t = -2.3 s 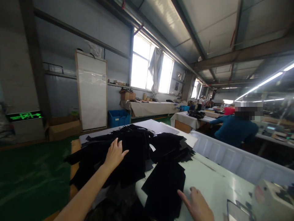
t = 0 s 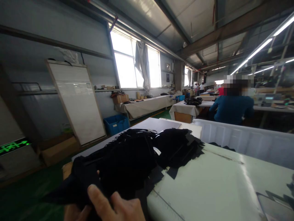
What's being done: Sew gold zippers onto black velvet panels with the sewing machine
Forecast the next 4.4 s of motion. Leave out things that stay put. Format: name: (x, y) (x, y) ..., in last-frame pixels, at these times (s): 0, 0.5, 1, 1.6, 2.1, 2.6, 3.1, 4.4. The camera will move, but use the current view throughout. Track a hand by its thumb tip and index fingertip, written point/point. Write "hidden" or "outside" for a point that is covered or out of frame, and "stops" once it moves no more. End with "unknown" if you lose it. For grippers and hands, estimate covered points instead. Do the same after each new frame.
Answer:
bunch of black velvet panels: (85, 183) (159, 220) outside outside outside outside outside outside

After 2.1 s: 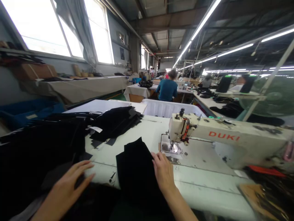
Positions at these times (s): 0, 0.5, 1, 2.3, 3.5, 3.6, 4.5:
bunch of black velvet panels: (139, 175) (140, 176) (142, 180) (142, 177) (144, 177) (147, 179) (172, 184)
right hand: (156, 160)/(151, 153) (159, 163)/(154, 162) (154, 166)/(154, 167) (157, 162)/(154, 160) (154, 164)/(153, 166) (155, 167)/(153, 167) (192, 168)/(195, 170)

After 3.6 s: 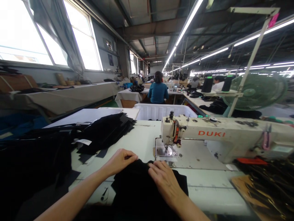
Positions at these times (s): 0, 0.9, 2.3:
bunch of black velvet panels: (142, 189) (169, 190) (158, 189)
left hand: (138, 155)/(136, 163) (142, 154)/(144, 153) (163, 155)/(161, 157)
right hand: (150, 174)/(149, 174) (186, 170)/(189, 171) (187, 192)/(188, 195)

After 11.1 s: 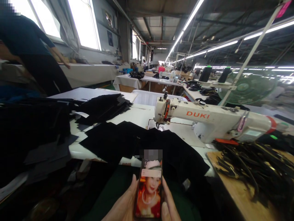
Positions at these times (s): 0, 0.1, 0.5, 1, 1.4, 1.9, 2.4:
smartphone: (150, 187) (149, 187) (148, 183) (148, 184) (150, 192) stops
left hand: (139, 175)/(157, 178) (146, 186)/(155, 177) (154, 194)/(153, 177) (153, 196)/(153, 174) (138, 177)/(158, 180) (141, 180)/(157, 181) (142, 181)/(164, 193)

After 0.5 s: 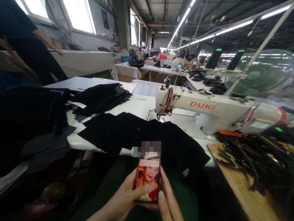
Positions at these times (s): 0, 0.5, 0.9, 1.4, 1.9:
smartphone: (148, 174) (148, 175) (151, 183) stops
left hand: (155, 185)/(154, 168) (153, 187)/(153, 165) (138, 168)/(158, 172) (141, 171)/(158, 172) (142, 172)/(165, 183)
right hand: (161, 191)/(159, 167) (160, 192)/(160, 168) (177, 186)/(172, 171) (162, 209)/(159, 170) (182, 179)/(174, 167)

